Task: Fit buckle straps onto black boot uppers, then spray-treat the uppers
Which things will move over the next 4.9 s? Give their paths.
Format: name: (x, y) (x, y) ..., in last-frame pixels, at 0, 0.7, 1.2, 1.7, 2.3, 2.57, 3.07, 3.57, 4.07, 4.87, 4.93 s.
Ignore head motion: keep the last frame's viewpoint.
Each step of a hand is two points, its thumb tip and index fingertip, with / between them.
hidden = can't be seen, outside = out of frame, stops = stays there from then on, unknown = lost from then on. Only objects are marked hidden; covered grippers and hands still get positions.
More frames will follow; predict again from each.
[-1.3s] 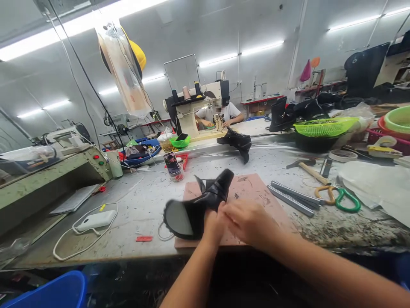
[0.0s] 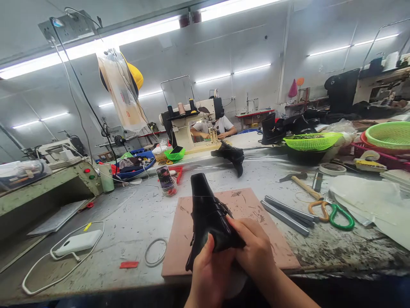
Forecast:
black leather boot upper: (209, 219) (211, 224) (207, 221) (206, 223) (213, 223) (212, 221) (217, 218) (223, 226) (228, 235) (210, 235) (210, 236)
dark grey strip: hidden hidden hidden hidden hidden hidden hidden hidden (268, 203) (244, 232) (244, 233)
left hand: (216, 233)/(225, 227) (217, 234)/(226, 229) (214, 237)/(233, 231) (213, 238)/(229, 234) (212, 240)/(224, 230) (218, 239)/(231, 232) (231, 250)/(238, 231) unknown
right hand: (241, 237)/(226, 218) (242, 238)/(228, 221) (229, 244)/(221, 232) (232, 244)/(218, 226) (244, 245)/(241, 248) (243, 244)/(232, 238) (236, 222)/(235, 211) (259, 205)/(255, 209) (274, 209)/(273, 212) (223, 243)/(222, 249) (223, 243)/(221, 250)

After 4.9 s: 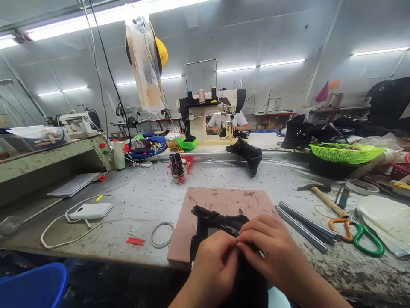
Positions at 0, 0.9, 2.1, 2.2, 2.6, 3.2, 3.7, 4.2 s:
black leather boot upper: (227, 229) hidden (233, 244) (234, 245) (233, 244) (234, 243) (234, 243) (231, 239)
dark grey strip: (269, 234) (191, 225) (190, 227) hidden hidden hidden hidden hidden
left hand: (237, 247)/(245, 253) (173, 219)/(168, 217) (193, 229)/(196, 226) (191, 224)/(195, 226) (194, 213)/(196, 220) (212, 223)/(211, 225) (224, 234)/(222, 231) (239, 248)/(236, 234)

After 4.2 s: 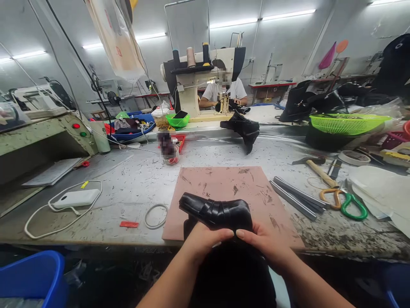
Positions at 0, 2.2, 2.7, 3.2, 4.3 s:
black leather boot upper: (224, 219) (276, 195) stops
right hand: (238, 231)/(232, 233) outside outside unknown

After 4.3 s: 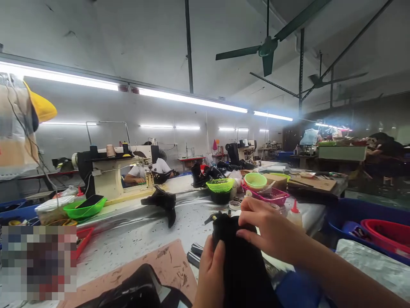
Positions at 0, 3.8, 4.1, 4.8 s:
black fabric boot lining: (240, 261) (118, 294) outside outside
right hand: (240, 230)/(244, 232) outside unknown

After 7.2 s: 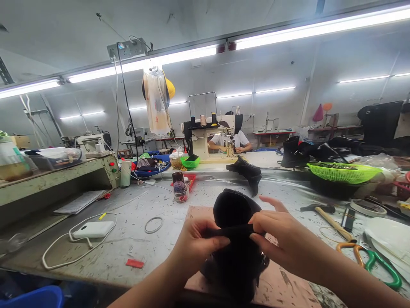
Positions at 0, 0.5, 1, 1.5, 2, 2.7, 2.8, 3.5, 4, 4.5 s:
black leather boot upper: (227, 281) (227, 281) (227, 281) (263, 297) (268, 303) outside outside outside (259, 302) (271, 290)
black fabric boot lining: (236, 229) (236, 251) (236, 240) (245, 244) (253, 250) (257, 260) (256, 262) (264, 266) (266, 256) (262, 245)
left hand: (230, 240)/(220, 241) (222, 285)/(229, 287) (219, 266)/(225, 271) (234, 268)/(231, 276) (241, 281)/(229, 280) (235, 284)/(233, 281) (231, 285)/(236, 284) (245, 283)/(247, 277) (260, 270)/(270, 261) (245, 250)/(263, 249)
right hand: (255, 232)/(264, 241) (255, 264)/(265, 281) (249, 251)/(259, 266) (264, 255)/(283, 266) (274, 282)/(286, 277) (276, 279)/(289, 282) (281, 276)/(299, 283) (286, 274)/(305, 285) (281, 255)/(293, 270) (285, 244)/(306, 257)

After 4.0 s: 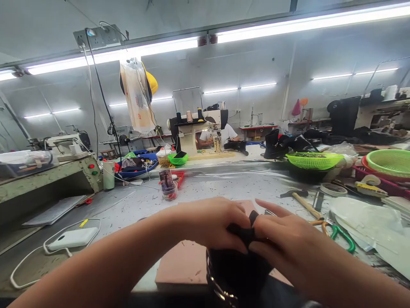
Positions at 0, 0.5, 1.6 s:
black leather boot upper: (234, 287) (244, 274) (238, 270)
black fabric boot lining: (242, 244) (239, 234) (229, 231)
left hand: (237, 257)/(246, 248) (224, 240)/(240, 237) (225, 240)/(218, 243)
right hand: (256, 241)/(265, 252) (259, 230)/(276, 239) (237, 231)/(249, 231)

